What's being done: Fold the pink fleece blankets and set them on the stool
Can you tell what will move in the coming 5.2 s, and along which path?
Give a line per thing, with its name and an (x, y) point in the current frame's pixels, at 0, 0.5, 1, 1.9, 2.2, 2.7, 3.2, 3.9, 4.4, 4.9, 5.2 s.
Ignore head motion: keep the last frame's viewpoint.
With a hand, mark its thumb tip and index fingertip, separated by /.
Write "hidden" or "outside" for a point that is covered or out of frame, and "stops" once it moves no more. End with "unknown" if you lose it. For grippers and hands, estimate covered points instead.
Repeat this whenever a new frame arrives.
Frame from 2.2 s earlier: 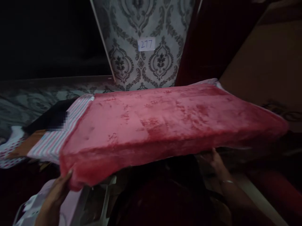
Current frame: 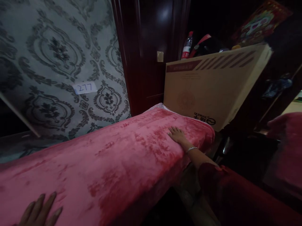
pink fleece blanket: (113, 166) (131, 162) (124, 172) (117, 175) (114, 180) (114, 181) (116, 176) (114, 176) (118, 172) (121, 169) (122, 170)

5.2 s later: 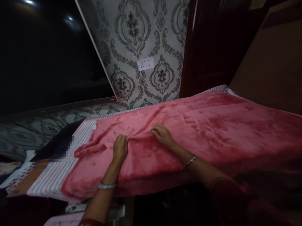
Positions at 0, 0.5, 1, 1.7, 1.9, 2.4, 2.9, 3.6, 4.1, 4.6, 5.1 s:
pink fleece blanket: (172, 138) (175, 138) (172, 137) (172, 138) (171, 138) (165, 140) (166, 141) (171, 141) (173, 139) (169, 136) (172, 138)
left hand: (127, 139)/(128, 140) (126, 138)/(127, 138) (126, 138)/(127, 139) (127, 139)/(129, 141) (127, 139)/(128, 140) (129, 139)/(129, 140) (162, 134)/(160, 132) (158, 133)/(158, 136) (157, 132)/(157, 135) (154, 130)/(154, 133) (150, 133)/(151, 135)
right hand: (153, 131)/(151, 133) (164, 142)/(164, 134) (169, 133)/(167, 135) (166, 136)/(168, 137) (165, 136)/(168, 138) (162, 134)/(165, 136) (171, 128)/(172, 129) (201, 127)/(198, 127) (204, 118)/(201, 120) (205, 116)/(201, 118) (208, 121)/(203, 124)

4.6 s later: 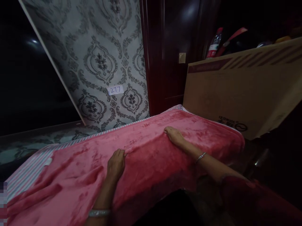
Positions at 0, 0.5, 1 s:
left hand: (124, 154)/(125, 156) (119, 158)/(121, 159) (115, 158)/(118, 157)

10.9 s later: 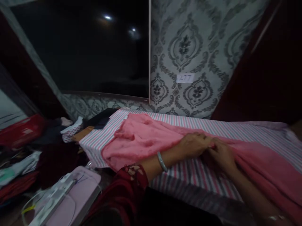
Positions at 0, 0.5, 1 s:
pink fleece blanket: (212, 146) (197, 146) (193, 143)
left hand: (210, 146)/(208, 142) (121, 135)/(122, 128) (118, 135)/(122, 131)
right hand: (206, 145)/(203, 142) (216, 155)/(213, 154) (215, 145)/(213, 145)

